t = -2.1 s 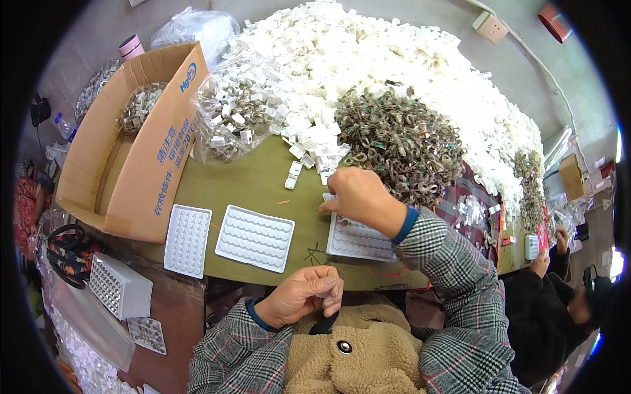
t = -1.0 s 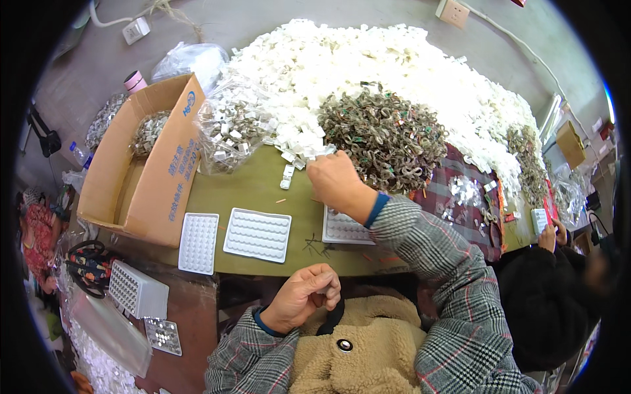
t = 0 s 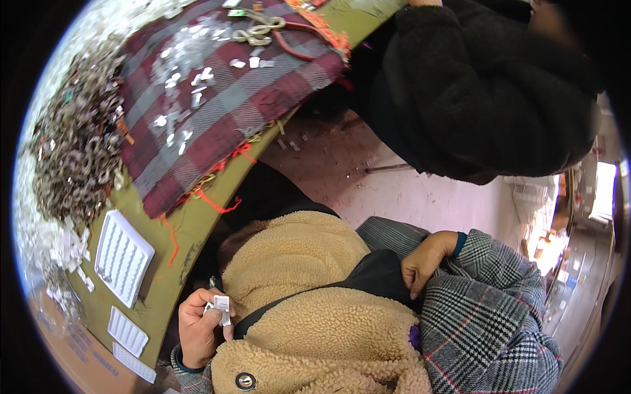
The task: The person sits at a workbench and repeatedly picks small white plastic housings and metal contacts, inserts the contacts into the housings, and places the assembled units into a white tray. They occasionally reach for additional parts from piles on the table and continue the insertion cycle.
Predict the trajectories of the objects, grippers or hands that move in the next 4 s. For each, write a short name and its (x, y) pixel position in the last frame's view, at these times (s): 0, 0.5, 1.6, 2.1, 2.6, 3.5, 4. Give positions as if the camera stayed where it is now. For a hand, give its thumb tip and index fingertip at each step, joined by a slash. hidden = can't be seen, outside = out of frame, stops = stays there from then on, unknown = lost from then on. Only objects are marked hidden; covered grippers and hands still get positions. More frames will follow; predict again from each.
white hinged plastic housing: (222, 307) (226, 291) (196, 312) (148, 336) (139, 307) (139, 302) (121, 329)
closed white housing with wire bundle: (209, 307) (215, 301) (201, 327) (162, 349) (149, 317) (148, 313) (131, 342)
left hand: (217, 306)/(221, 305) (234, 307)/(231, 293) (210, 318)/(201, 305) (154, 339)/(149, 331) (145, 305)/(138, 308) (145, 306)/(138, 302) (126, 340)/(121, 322)
right hand: (413, 300)/(427, 292) (358, 233)/(362, 230) (211, 310)/(220, 303) (183, 289)/(192, 277) (186, 277)/(196, 267) (189, 254)/(196, 254) (103, 269)/(99, 263)

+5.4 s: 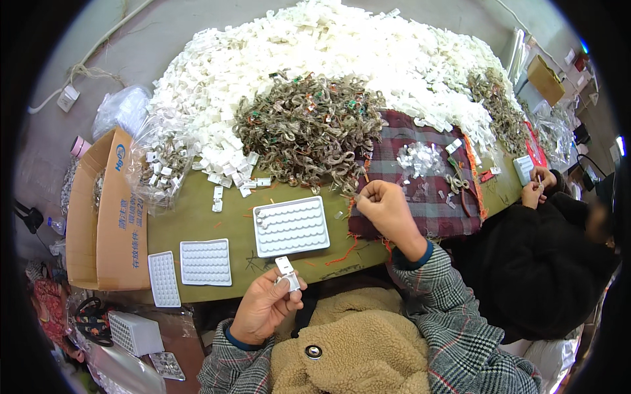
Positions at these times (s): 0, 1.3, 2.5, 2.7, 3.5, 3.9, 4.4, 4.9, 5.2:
white hinged plastic housing: (287, 272) (255, 278) (300, 284) (282, 276) (303, 309) (292, 288) (290, 284) (281, 291) (279, 300)
closed white housing with wire bundle: hidden hidden (291, 294) (272, 287) (286, 308) (281, 298) (278, 295) hidden hidden
coiled wire bundle with small circuit board: (353, 199) (319, 271) (328, 280) (330, 308) (337, 297) (316, 297) (302, 289) (296, 290) (297, 299)
left hand: (282, 278)/(295, 272) (259, 287)/(273, 271) (300, 287)/(312, 282) (292, 286)/(292, 273) (310, 305)/(306, 294) (304, 300)/(300, 283) (293, 293)/(297, 280) (303, 300)/(291, 284) (295, 306)/(283, 294)
right hand: (359, 198)/(363, 204) (330, 288)/(333, 282) (329, 278)/(324, 272) (323, 289)/(323, 285) (320, 291)/(319, 294) (321, 294)/(319, 294) (308, 293)/(308, 288) (314, 298)/(296, 281) (315, 304)/(301, 279)

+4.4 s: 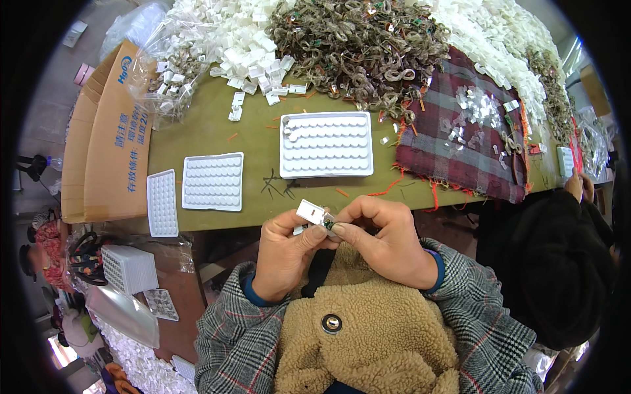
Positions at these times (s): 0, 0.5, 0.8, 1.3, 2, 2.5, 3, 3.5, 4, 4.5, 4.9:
white hinged plastic housing: (315, 216) (304, 225) (301, 236) (305, 238) (318, 215) (276, 185) (282, 184) (280, 183) (279, 181) (274, 176) (290, 192)
closed white housing with wire bundle: (299, 230) hidden hidden hidden (298, 234) (259, 204) (265, 199) (265, 197) (264, 196) (261, 195) (277, 215)
coiled wire bundle with small circuit board: (330, 225) (324, 225) (325, 237) (326, 237) (311, 222) (301, 211) (299, 212) (298, 211) (297, 208) (302, 196) (300, 200)
silver button cell battery: hidden hidden hidden hidden hidden hidden (294, 119) (294, 119) (294, 119) (301, 122) (285, 206)
left hand: (319, 228)/(325, 213) (329, 239)/(318, 217) (321, 246)/(307, 229) (325, 245)/(312, 235) (317, 233)/(323, 220) (267, 199)/(282, 187) (274, 195)/(286, 185) (272, 196)/(284, 185) (271, 194)/(282, 183) (269, 190)/(277, 179) (282, 211)/(293, 197)
right hand: (338, 231)/(338, 224) (345, 239)/(328, 212) (345, 247)/(335, 212) (336, 243)/(341, 236) (333, 234)/(337, 226) (316, 138)/(305, 127) (314, 129)/(303, 117) (315, 137)/(310, 125) (309, 118)/(297, 108) (313, 126)/(305, 119) (304, 209)/(290, 200)

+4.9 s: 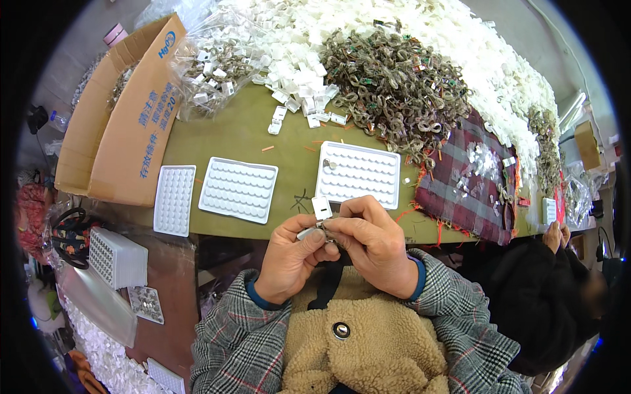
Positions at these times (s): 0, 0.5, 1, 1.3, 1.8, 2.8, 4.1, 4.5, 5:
white hinged plastic housing: (322, 214) (319, 216) (305, 214) (306, 211) (319, 216) (339, 259) (350, 249) (353, 242) (346, 257)
closed white housing with wire bundle: (306, 233) (301, 238) (288, 225) (289, 222) (300, 238) (317, 259) hidden hidden (321, 253)
coiled wire bundle with small circuit board: (331, 223) (327, 227) (324, 232) (326, 226) (330, 244) (340, 283) (364, 260) hidden hidden
silver button cell battery: (332, 165) (332, 165) (332, 165) (334, 168) (321, 227) hidden hidden hidden hidden
left hand: (313, 230)/(324, 218) (312, 236)/(322, 225) (306, 222)/(311, 215) (306, 220)/(312, 210) (313, 233)/(323, 225) (326, 255)/(339, 251) (344, 242)/(348, 241) (339, 241)/(351, 231) (334, 253)/(343, 244)
right hand: (338, 231)/(329, 221) (333, 234)/(325, 220) (349, 173)/(348, 161) (338, 175)/(339, 166) (332, 232)/(333, 225) (337, 260)/(337, 244) (453, 202)/(451, 198) (410, 224)/(409, 217) (370, 264)/(348, 239)

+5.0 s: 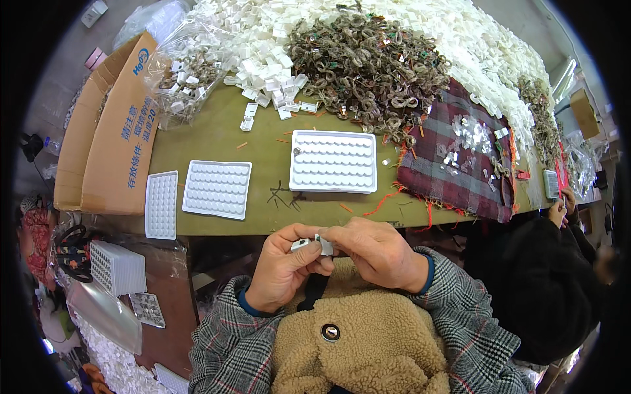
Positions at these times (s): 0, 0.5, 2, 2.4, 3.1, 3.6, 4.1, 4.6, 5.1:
white hinged plastic housing: (248, 116) (248, 116) hidden (244, 99) (302, 183) (314, 169) hidden hidden hidden
closed white housing with wire bundle: (300, 244) (307, 243) (269, 204) (251, 199) hidden hidden hidden hidden hidden
left hand: (312, 243)/(322, 233) (322, 243)/(332, 233) (264, 207)/(278, 197) (241, 191)/(251, 189) (282, 194)/(294, 191) (316, 170)/(334, 177) (257, 173)/(273, 163) (247, 165)/(261, 155) (238, 174)/(253, 160)
right hand: (351, 252)/(320, 226) (348, 245)/(347, 238) (254, 151)/(257, 138) (255, 136)/(263, 126) (343, 243)/(355, 231) (415, 209)/(419, 199) (396, 201)/(398, 197) (397, 190)/(399, 189) (399, 183)/(400, 182)

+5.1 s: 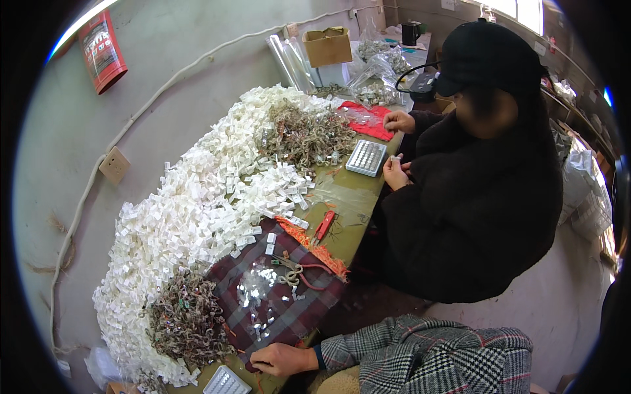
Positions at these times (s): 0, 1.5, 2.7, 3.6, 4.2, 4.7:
coiled wire bundle with small circuit board: hidden hidden (229, 348) (217, 382) outside outside
right hand: (256, 368)/(258, 365) (258, 358)/(256, 354) (231, 345)/(224, 341) (222, 382)/(214, 379) outside outside

